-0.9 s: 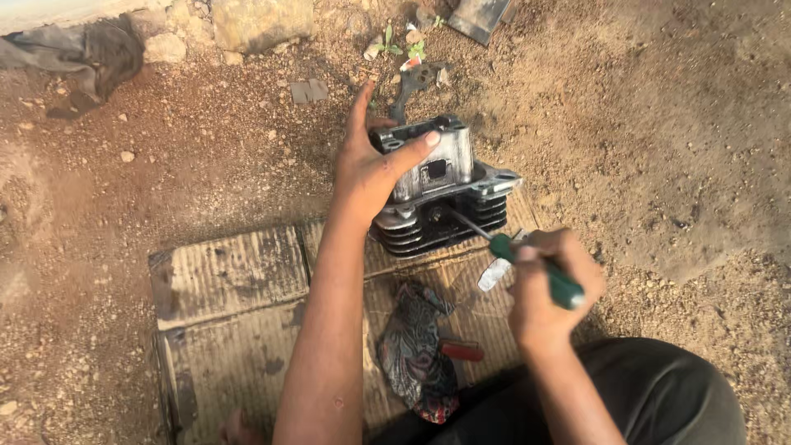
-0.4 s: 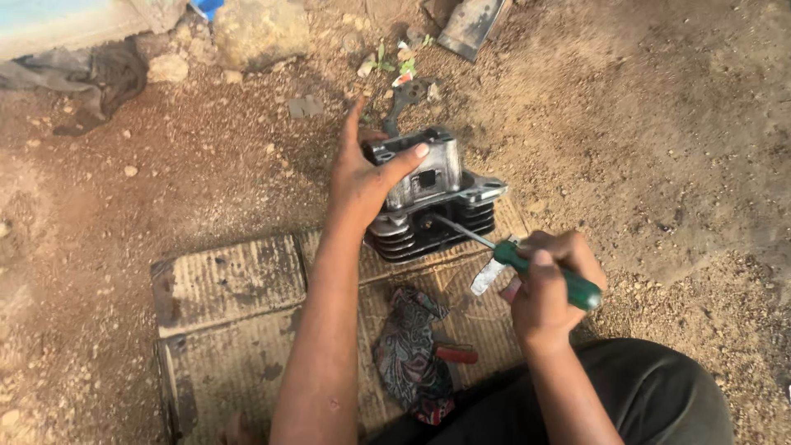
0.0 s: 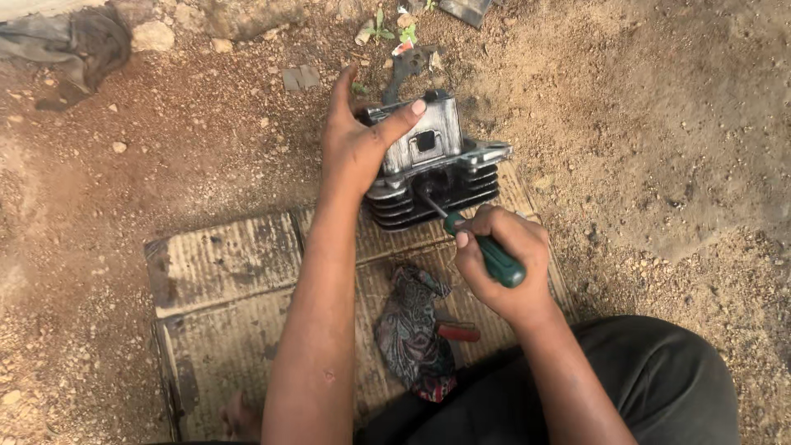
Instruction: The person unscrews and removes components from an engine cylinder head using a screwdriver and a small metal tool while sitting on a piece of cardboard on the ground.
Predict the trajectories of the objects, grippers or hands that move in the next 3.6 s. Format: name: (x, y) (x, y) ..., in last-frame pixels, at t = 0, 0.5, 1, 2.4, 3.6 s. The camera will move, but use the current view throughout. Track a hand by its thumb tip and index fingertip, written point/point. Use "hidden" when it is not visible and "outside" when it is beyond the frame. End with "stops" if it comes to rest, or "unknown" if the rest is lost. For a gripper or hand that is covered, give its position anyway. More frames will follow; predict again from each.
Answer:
finned metal cylinder head: (429, 162) (430, 165) (423, 106) (417, 142) (422, 143)
green-handled screwdriver: (466, 232) (451, 235) (455, 265) (466, 216) (591, 184)
left hand: (424, 115)/(347, 67) (417, 113)/(348, 63) (399, 55)/(347, 44) (410, 98)/(366, 49) (408, 96)/(362, 50)
right hand: (463, 237)/(478, 241) (438, 246)/(436, 222) (447, 289)/(444, 282) (468, 218)/(461, 219) (650, 181)/(621, 191)

